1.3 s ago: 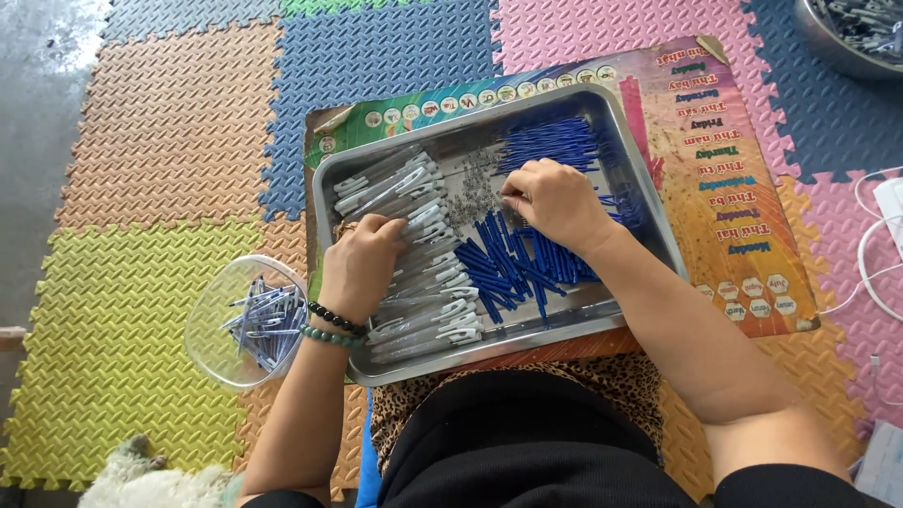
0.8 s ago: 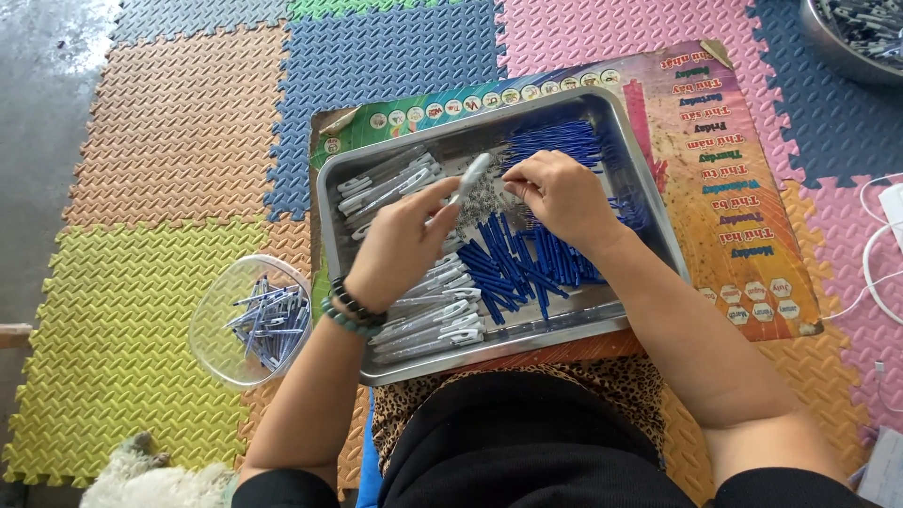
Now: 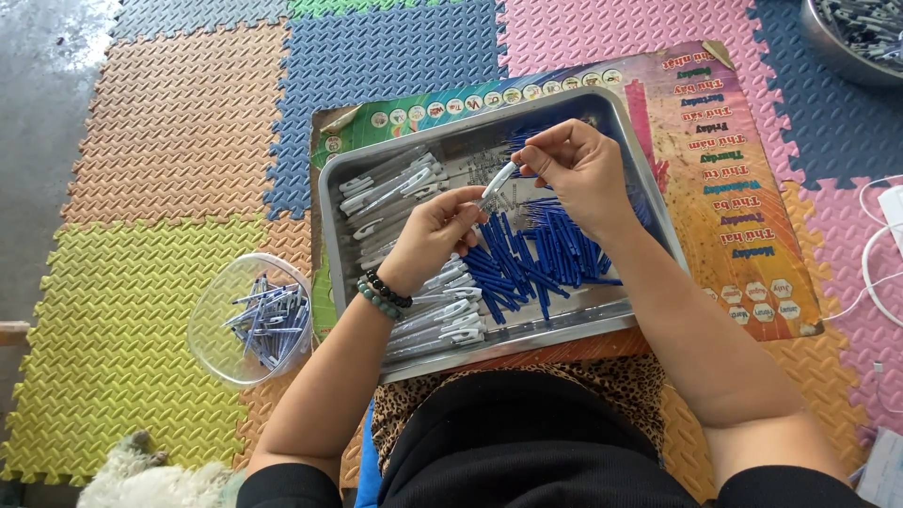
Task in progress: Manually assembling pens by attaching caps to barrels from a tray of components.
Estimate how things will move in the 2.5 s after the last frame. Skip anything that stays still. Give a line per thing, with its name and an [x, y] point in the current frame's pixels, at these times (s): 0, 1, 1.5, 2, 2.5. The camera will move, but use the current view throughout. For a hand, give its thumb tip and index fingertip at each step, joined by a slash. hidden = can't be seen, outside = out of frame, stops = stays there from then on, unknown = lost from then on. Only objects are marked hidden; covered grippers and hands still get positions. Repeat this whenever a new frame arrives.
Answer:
white and clear pen barrel: [494, 188] [498, 187] [476, 182] [479, 191] [474, 178]
thin blue ink refill: hidden hidden hidden [541, 154] [532, 173]
right hand: [523, 151]/[526, 144] [516, 154]/[522, 154] [555, 174]/[556, 173] [552, 171]/[542, 155] [530, 179]/[528, 174]

